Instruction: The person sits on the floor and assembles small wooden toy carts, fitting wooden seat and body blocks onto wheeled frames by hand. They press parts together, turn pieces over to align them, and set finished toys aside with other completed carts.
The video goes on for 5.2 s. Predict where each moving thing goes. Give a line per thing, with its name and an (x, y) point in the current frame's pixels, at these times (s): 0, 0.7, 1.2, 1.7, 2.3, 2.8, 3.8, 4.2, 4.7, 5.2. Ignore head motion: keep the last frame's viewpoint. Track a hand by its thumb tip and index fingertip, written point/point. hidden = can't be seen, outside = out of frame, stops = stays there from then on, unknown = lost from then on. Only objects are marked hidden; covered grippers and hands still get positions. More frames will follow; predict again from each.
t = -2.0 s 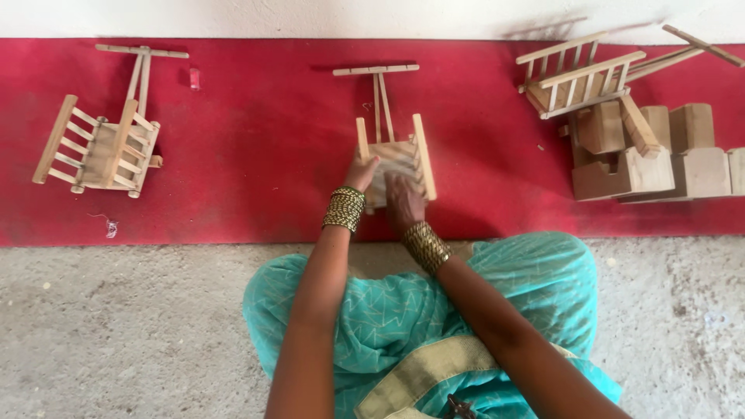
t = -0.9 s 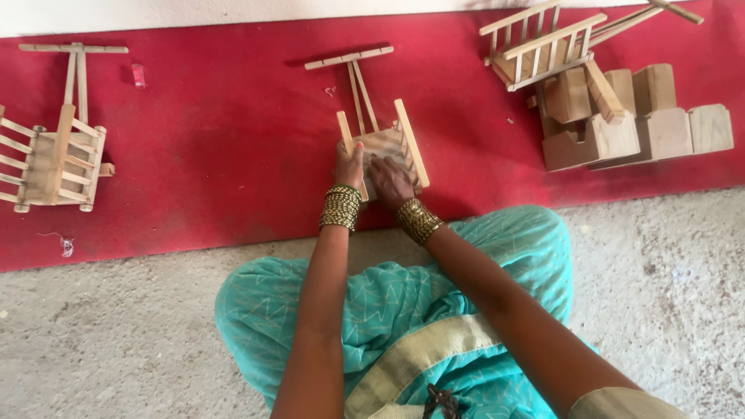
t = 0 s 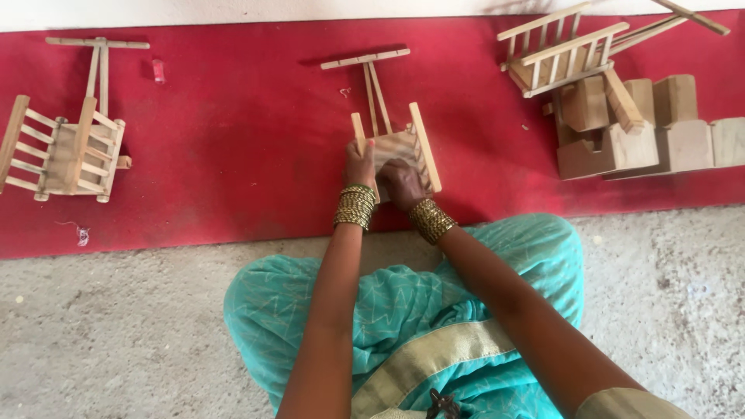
wooden toy cart: (391, 143) (398, 113) (399, 115) (399, 113) (397, 115) (397, 114) (397, 114) (401, 130) (377, 152) (375, 151)
left hand: (373, 133)/(356, 132) (383, 109)/(354, 82) (392, 101)/(353, 84) (387, 100)/(359, 87) (387, 97)/(359, 85) (386, 104)/(362, 91) (390, 103)/(360, 82) (374, 139)/(368, 106) (355, 123)/(363, 120) (351, 130)/(348, 133)
right hand: (374, 159)/(372, 164) (390, 120)/(393, 112) (386, 134)/(384, 121) (380, 127)/(380, 124) (396, 125)/(403, 116) (369, 144)/(369, 109) (397, 127)/(400, 96) (399, 141)/(404, 126) (426, 84)/(424, 83) (396, 78)/(404, 86)

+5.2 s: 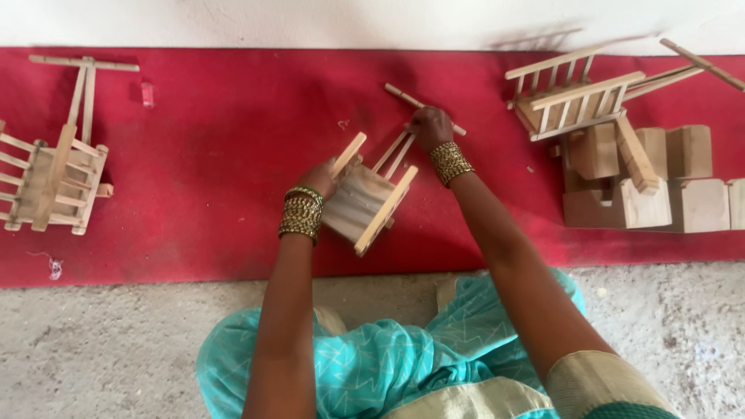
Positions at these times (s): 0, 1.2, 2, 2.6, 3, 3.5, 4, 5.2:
wooden toy cart: (369, 189) (369, 186) (374, 186) (425, 199) (383, 199) (381, 199) (380, 197) (367, 175)
left hand: (344, 166)/(342, 168) (335, 177)/(344, 162) (342, 170)/(337, 155) (381, 170)/(388, 166) (378, 173)/(321, 173) (370, 174)/(346, 153) (371, 175)/(350, 150) (359, 169)/(364, 149)
right hand: (394, 115)/(403, 123) (395, 88)/(398, 89) (468, 145)/(472, 144) (446, 171)/(447, 161) (389, 171)/(386, 161) (390, 182)/(390, 177) (382, 180)/(386, 182) (392, 147)/(393, 149)

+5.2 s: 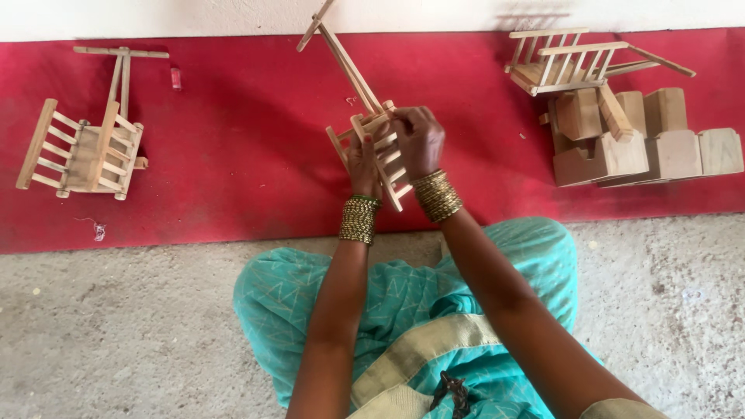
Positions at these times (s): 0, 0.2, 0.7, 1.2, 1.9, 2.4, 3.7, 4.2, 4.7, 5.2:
wooden toy cart: (375, 134) (370, 135) (370, 135) (369, 136) (363, 137) (375, 138) (380, 149) (377, 158) (388, 174) (398, 176)
left hand: (368, 127)/(371, 111) (368, 129)/(376, 113) (360, 129)/(364, 109) (358, 131)/(360, 108) (346, 138)/(346, 120) (365, 141)/(368, 121) (327, 132)/(349, 142) (323, 141)/(344, 155) (341, 140)/(357, 159) (352, 142)/(363, 160)
right hand: (396, 107)/(397, 109) (377, 116)/(376, 116) (379, 133)/(380, 138) (381, 135)/(379, 142) (385, 162)/(387, 166) (406, 144)/(407, 147) (401, 174)/(395, 164) (413, 160)/(404, 162) (428, 131)/(424, 135) (463, 26)/(459, 24)

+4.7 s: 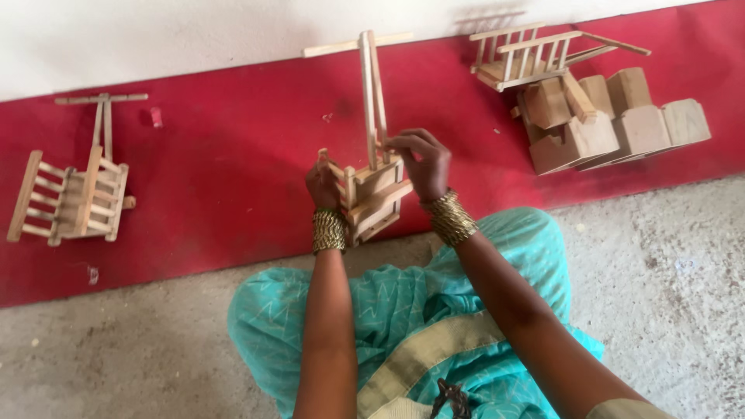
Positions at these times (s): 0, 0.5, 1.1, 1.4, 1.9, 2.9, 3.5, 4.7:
wooden toy cart: (369, 182) (377, 182) (379, 186) (386, 188) (385, 187) (346, 176) (344, 185) (384, 142)
left hand: (319, 154)/(338, 171) (330, 155)/(344, 172) (334, 157)/(346, 175) (343, 156)/(352, 176) (342, 155)/(352, 170) (320, 164)/(344, 166) (320, 163)/(346, 165) (373, 172)/(373, 145)
right hand: (400, 135)/(397, 139) (417, 31)/(412, 30) (428, 42)/(420, 52) (457, 43)/(454, 54) (394, 55)/(388, 65) (376, 141)/(375, 142) (384, 133)/(376, 135) (423, 161)/(426, 158)

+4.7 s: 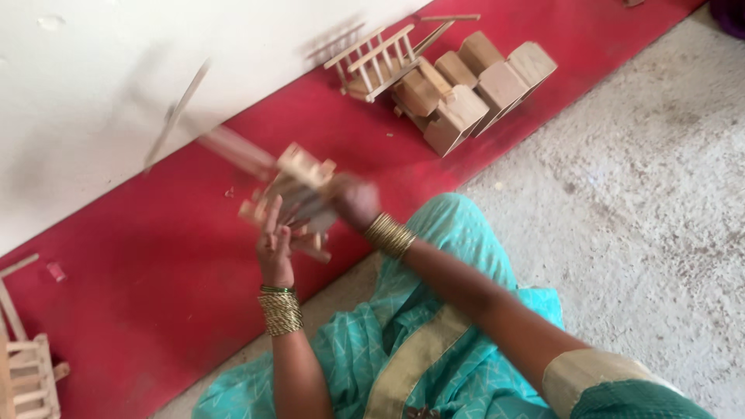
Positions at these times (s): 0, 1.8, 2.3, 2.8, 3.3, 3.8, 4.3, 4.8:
wooden toy cart: (291, 190) (444, 51) stops
wooden toy cart: (17, 367) (5, 389) (141, 304) (287, 204) (291, 203) (292, 200) stops
left hand: (282, 229)/(276, 201) (71, 347)/outside (148, 270)/(154, 273) (293, 194)/(288, 188) (288, 226)/(248, 207) (292, 230)/(254, 212) (293, 229)/(253, 203) (297, 224)/(257, 207)

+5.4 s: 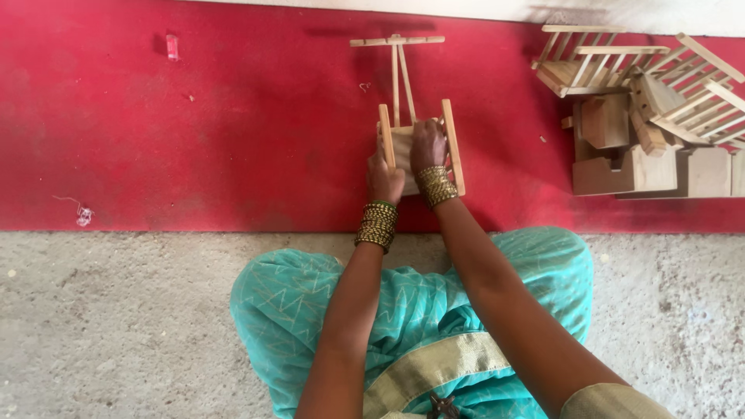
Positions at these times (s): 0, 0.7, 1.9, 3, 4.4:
left hand: (392, 163)/(377, 119) (390, 166)/(379, 125) (390, 145)/(375, 130) (359, 137)/(375, 129) (394, 153)/(384, 139)
right hand: (420, 117)/(417, 114) (387, 135)/(386, 129) (388, 171)/(388, 162) (392, 150)/(389, 151) (388, 76)/(385, 87)

